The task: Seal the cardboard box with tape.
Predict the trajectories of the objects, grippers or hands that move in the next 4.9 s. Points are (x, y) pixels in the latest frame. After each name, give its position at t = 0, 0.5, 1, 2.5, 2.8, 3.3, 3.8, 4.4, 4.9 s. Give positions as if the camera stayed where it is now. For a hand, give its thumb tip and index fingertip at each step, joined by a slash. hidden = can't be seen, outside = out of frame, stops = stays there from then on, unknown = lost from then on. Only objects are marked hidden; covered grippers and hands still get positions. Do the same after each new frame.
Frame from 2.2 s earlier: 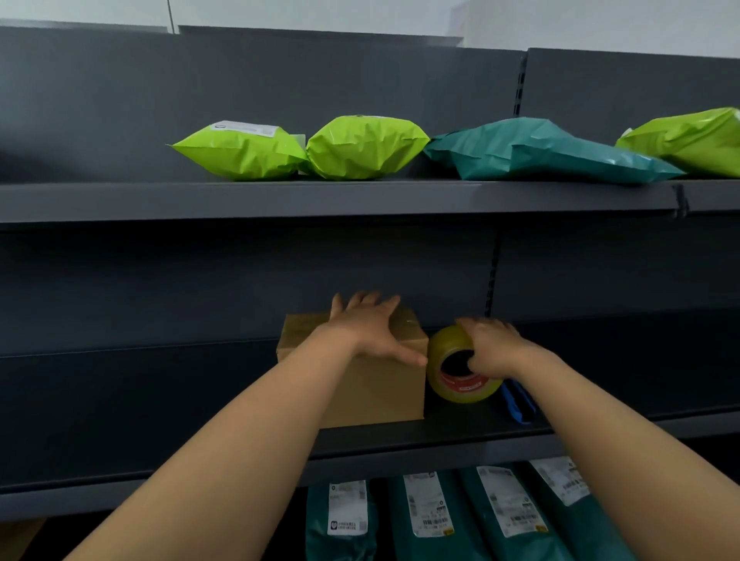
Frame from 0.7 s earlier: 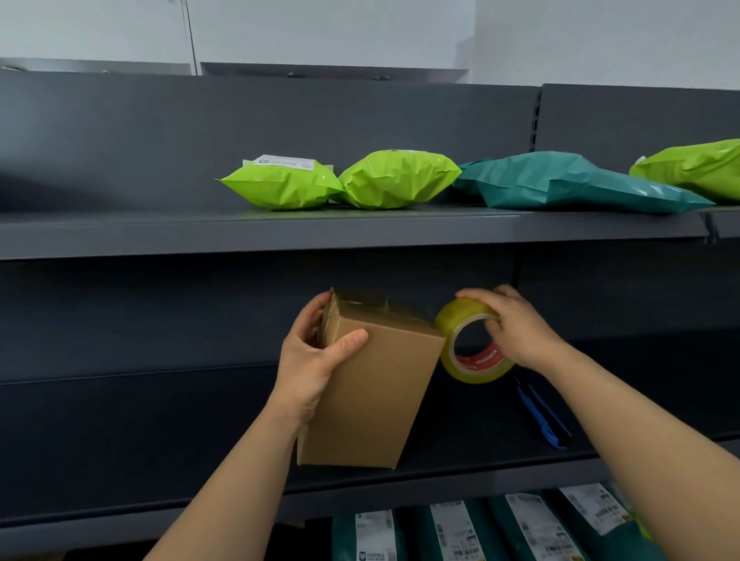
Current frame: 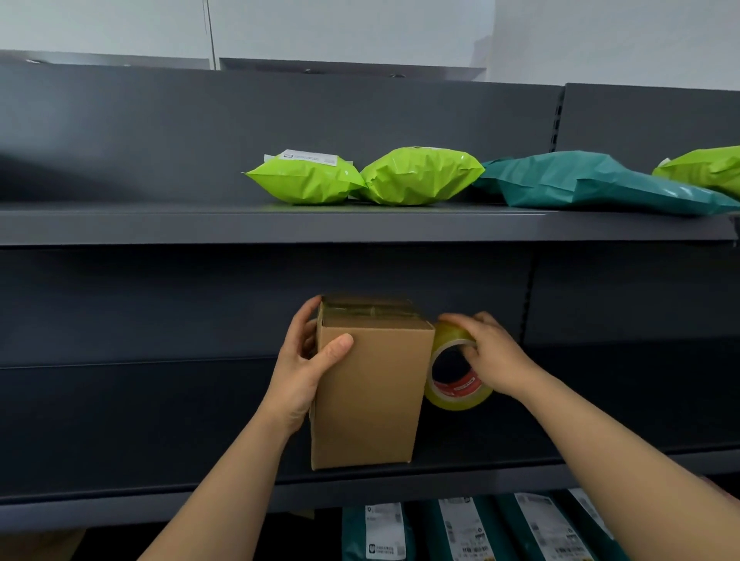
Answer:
sealed cardboard box with white label: (369, 384) (356, 388) (359, 392) (383, 383) (376, 389) (373, 396) (368, 400) (361, 399) (367, 391)
yellow packing tape roll: (459, 367) (446, 365) (447, 366) (469, 324) (480, 328) (481, 357) (476, 379) (469, 384) (476, 383)
left hand: (351, 339)/(327, 295) (358, 309)/(351, 298) (410, 322)/(389, 303) (372, 348)/(353, 296) (351, 359)/(326, 311) (333, 384)/(313, 329) (325, 392)/(305, 339) (329, 366)/(322, 337) (425, 388)/(411, 333)
right hand: (462, 342)/(437, 313) (446, 337)/(424, 310) (449, 339)/(426, 311) (480, 299)/(457, 273) (488, 303)/(456, 282) (489, 332)/(450, 313) (481, 354)/(442, 334) (464, 355)/(432, 337) (478, 353)/(432, 336)

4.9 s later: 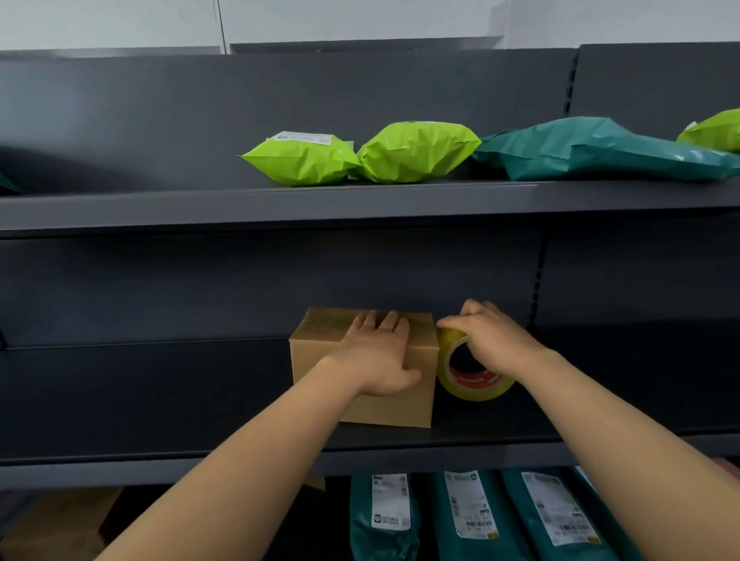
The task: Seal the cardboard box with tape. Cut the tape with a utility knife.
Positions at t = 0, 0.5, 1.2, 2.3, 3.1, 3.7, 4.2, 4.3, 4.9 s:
sealed cardboard box with white label: (364, 368) (369, 376) (382, 365) (342, 366) (348, 362) (353, 357) (363, 351) (364, 350) (368, 334)
yellow packing tape roll: (475, 361) (475, 365) (512, 342) (443, 347) (425, 356) (425, 365) (419, 366) (417, 366) (414, 371)
blue and black utility knife: (560, 397) (560, 397) (560, 397) (560, 397) (560, 397) (560, 397) (548, 369) (547, 370) (474, 310)
left hand: (421, 365)/(409, 312) (438, 379)/(427, 303) (401, 320)/(368, 260) (308, 298)/(324, 280) (380, 311)/(374, 280) (370, 304)/(372, 281) (362, 297)/(371, 280) (361, 297)/(370, 280) (360, 299)/(336, 287)
right hand: (478, 331)/(432, 315) (482, 341)/(458, 304) (519, 320)/(497, 290) (439, 318)/(423, 296) (419, 332)/(424, 295) (449, 324)/(451, 302) (530, 387)/(539, 371) (542, 398)/(543, 368) (477, 328)/(467, 288)

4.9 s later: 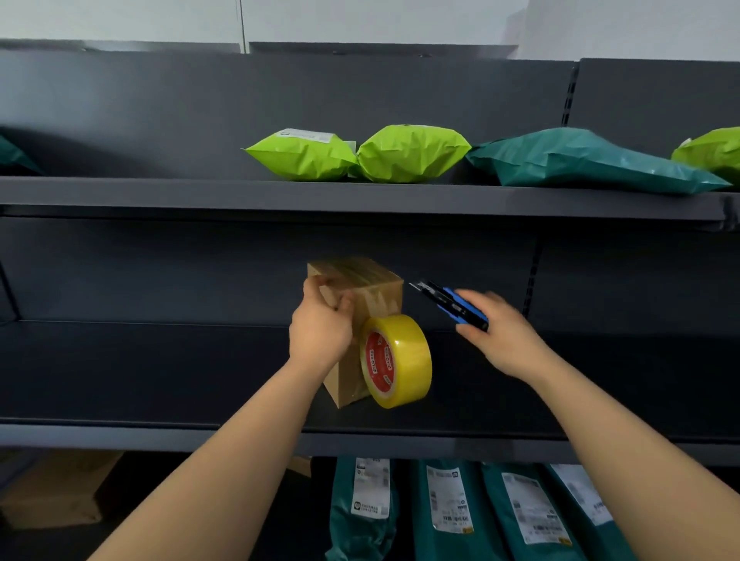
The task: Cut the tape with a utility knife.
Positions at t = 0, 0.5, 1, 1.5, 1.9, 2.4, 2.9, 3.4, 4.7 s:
sealed cardboard box with white label: (354, 324) (382, 298) (402, 294) (399, 301) (380, 287) (382, 303) stops
yellow packing tape roll: (395, 361) (375, 385) (373, 371) (373, 341) (380, 355) (375, 358) (375, 367) (377, 357) (372, 355)
blue and black utility knife: (453, 305) (423, 300) (412, 309) (420, 275) (417, 291) (405, 266) (403, 265) (422, 270) (408, 256)
left hand: (348, 289)/(327, 278) (389, 340)/(349, 318) (381, 334)/(377, 319) (380, 291)/(371, 288) (382, 291)/(364, 295) (394, 299)/(371, 296) (381, 302)/(376, 304) (383, 296)/(376, 300) (379, 293)/(375, 300)
right hand: (458, 324)/(452, 286) (445, 309)/(423, 275) (413, 336)/(420, 273) (412, 295)/(424, 268) (413, 313)/(419, 313) (397, 285)/(401, 273) (399, 283)/(401, 273) (437, 279)/(427, 260) (405, 266)/(411, 262)

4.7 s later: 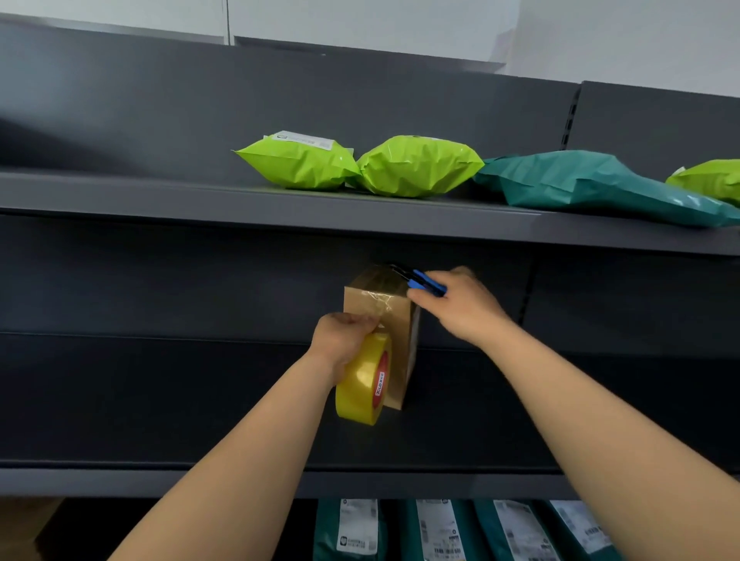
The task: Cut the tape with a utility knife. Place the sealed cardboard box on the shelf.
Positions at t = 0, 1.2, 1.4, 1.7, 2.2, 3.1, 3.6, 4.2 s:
sealed cardboard box with white label: (383, 331) (382, 340) (381, 340) (381, 340) (382, 339) (382, 334) (383, 334) (361, 320)
yellow packing tape roll: (364, 377) (334, 378) (311, 380) (302, 380) (308, 396) stops
blue and black utility knife: (421, 281) (398, 281) (401, 280) (403, 279) (409, 287) (432, 325) (446, 337) (470, 405)
left hand: (378, 314)/(373, 320) (353, 319)/(339, 330) (313, 324)/(305, 334) (277, 334)/(274, 342) (272, 352)/(249, 345) (388, 305)/(365, 275) (397, 294)/(343, 277) (304, 294)/(288, 313)
right hand: (409, 287)/(414, 281) (382, 304)/(408, 278) (374, 298)/(401, 287) (374, 300)/(402, 287) (381, 311)/(399, 282) (412, 301)/(414, 304) (418, 312)/(420, 314) (470, 405)/(479, 396)

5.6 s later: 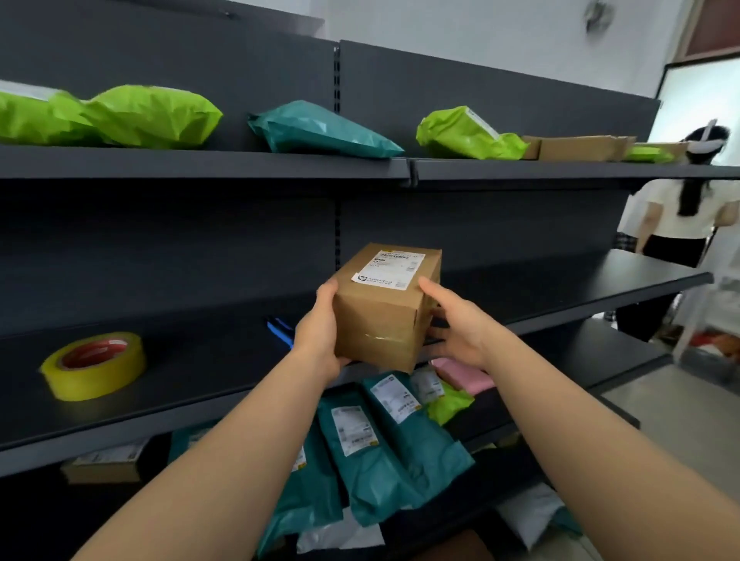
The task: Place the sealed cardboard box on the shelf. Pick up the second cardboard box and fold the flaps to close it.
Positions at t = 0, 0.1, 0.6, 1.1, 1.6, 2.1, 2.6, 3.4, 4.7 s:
sealed cardboard box with white label: (385, 304) (410, 300) (462, 286) (447, 282) stops
left hand: (340, 277)/(341, 302) (368, 273)/(370, 295) (447, 267)/(447, 278) (444, 267)/(436, 276) (441, 267)/(429, 278) (400, 329)/(402, 329) (310, 552)/(313, 557) outside outside
right hand: (417, 280)/(415, 290) (441, 277)/(434, 288) (499, 256)/(485, 263) (483, 262)/(472, 267) (491, 253)/(486, 263) (451, 314)/(441, 312) (396, 525)/(391, 534) outside outside

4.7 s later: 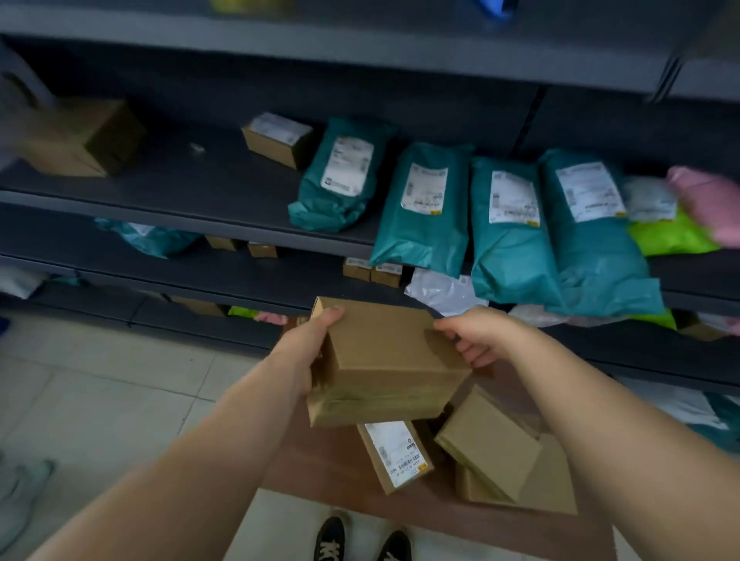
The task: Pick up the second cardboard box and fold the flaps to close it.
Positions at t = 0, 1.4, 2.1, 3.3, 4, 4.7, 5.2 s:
cardboard box with loose flaps: (383, 362) outside outside outside outside outside outside
left hand: (355, 305)/(339, 330) outside outside outside outside outside outside
right hand: (431, 323)/(445, 336) outside outside outside outside outside outside

